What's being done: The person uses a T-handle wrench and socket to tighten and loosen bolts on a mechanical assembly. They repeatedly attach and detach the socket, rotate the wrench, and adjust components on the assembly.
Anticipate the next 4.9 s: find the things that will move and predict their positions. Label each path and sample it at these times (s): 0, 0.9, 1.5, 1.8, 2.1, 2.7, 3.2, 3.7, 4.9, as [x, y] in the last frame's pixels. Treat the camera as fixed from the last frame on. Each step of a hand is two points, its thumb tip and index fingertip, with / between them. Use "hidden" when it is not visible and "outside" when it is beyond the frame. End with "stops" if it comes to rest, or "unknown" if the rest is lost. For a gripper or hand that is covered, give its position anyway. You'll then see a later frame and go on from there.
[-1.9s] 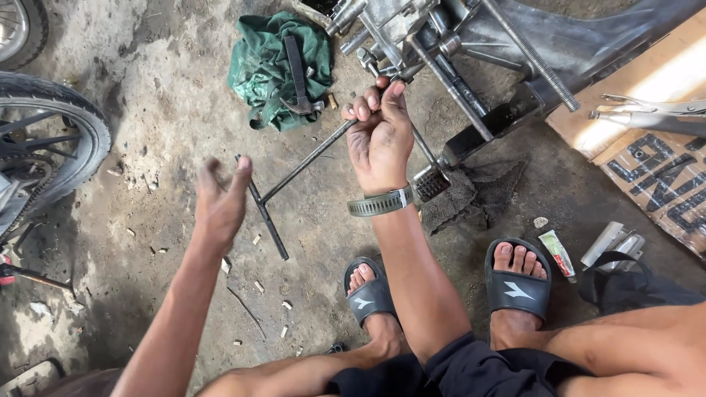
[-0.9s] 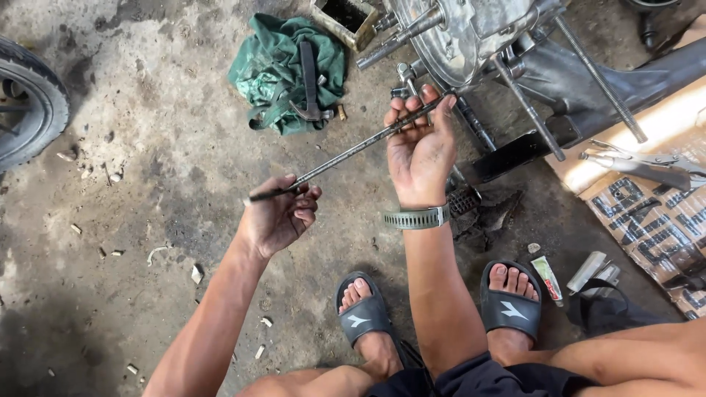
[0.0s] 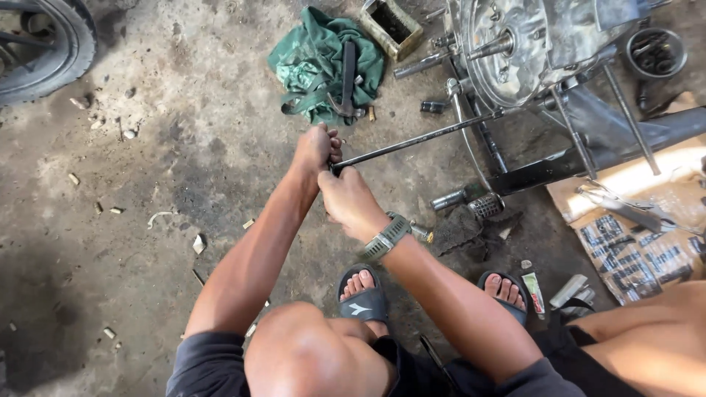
left hand: [321, 120]/[336, 132] [298, 129]/[319, 159] [323, 153]/[339, 150] [340, 162]/[346, 161] [337, 146]/[340, 145] [326, 173]/[341, 166] [346, 161]/[351, 158] [336, 171]/[331, 160] [337, 170]/[342, 162]
right hand: [325, 177]/[326, 187] [328, 166]/[330, 164] [318, 175]/[341, 154] [308, 171]/[325, 153] [320, 182]/[318, 176] [377, 149]/[355, 149] [383, 141]/[385, 135] [403, 136]/[402, 131] [416, 129]/[416, 121]

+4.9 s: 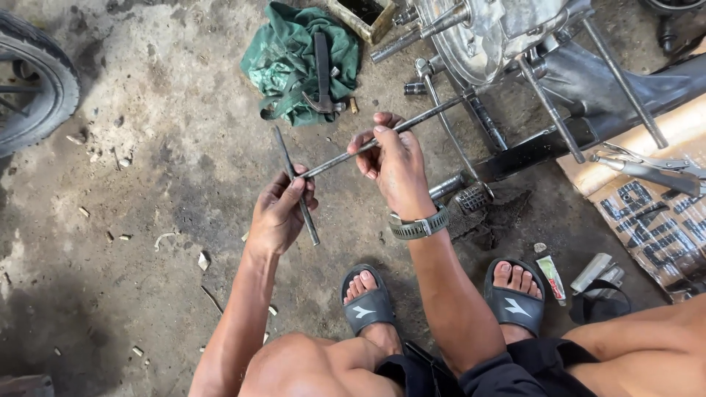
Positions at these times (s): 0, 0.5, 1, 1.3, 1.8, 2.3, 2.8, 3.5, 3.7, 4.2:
left hand: [303, 182]/[310, 171] [307, 187]/[310, 172] [298, 195]/[281, 151] [277, 166]/[304, 189] [294, 181]/[292, 195] [307, 188]/[317, 182] [301, 199]/[277, 159] [309, 119]/[310, 127] [431, 139]/[418, 107] [457, 121]/[434, 99]
right hand: [380, 127]/[380, 117] [396, 119]/[394, 110] [405, 115]/[393, 114] [408, 114]/[395, 116] [395, 123]/[389, 118] [394, 126]/[390, 127] [384, 131]/[389, 132] [379, 129]/[378, 130] [381, 131]/[382, 136] [368, 142]/[371, 142]

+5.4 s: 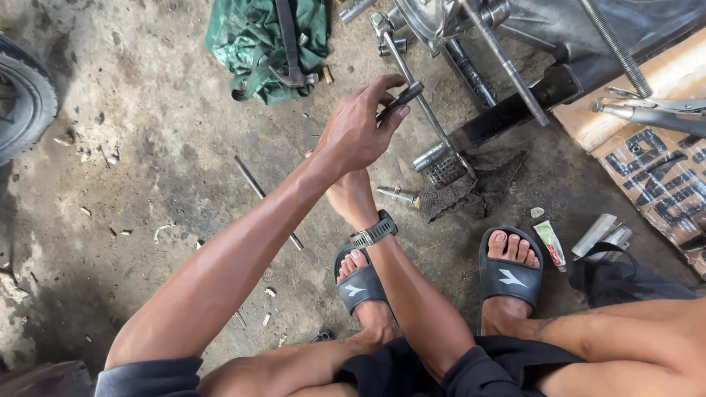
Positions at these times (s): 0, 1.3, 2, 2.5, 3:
metal T-handle socket wrench: [344, 144] [382, 127] [403, 115] [410, 107] [414, 112]
left hand: [405, 108]/[404, 83] [437, 88]/[445, 33] [454, 72]/[452, 31] [458, 49]/[446, 72] [461, 46]/[452, 48]
right hand: [314, 181]/[309, 179] [475, 33]/[485, 21] [514, 4]/[506, 25] outside outside

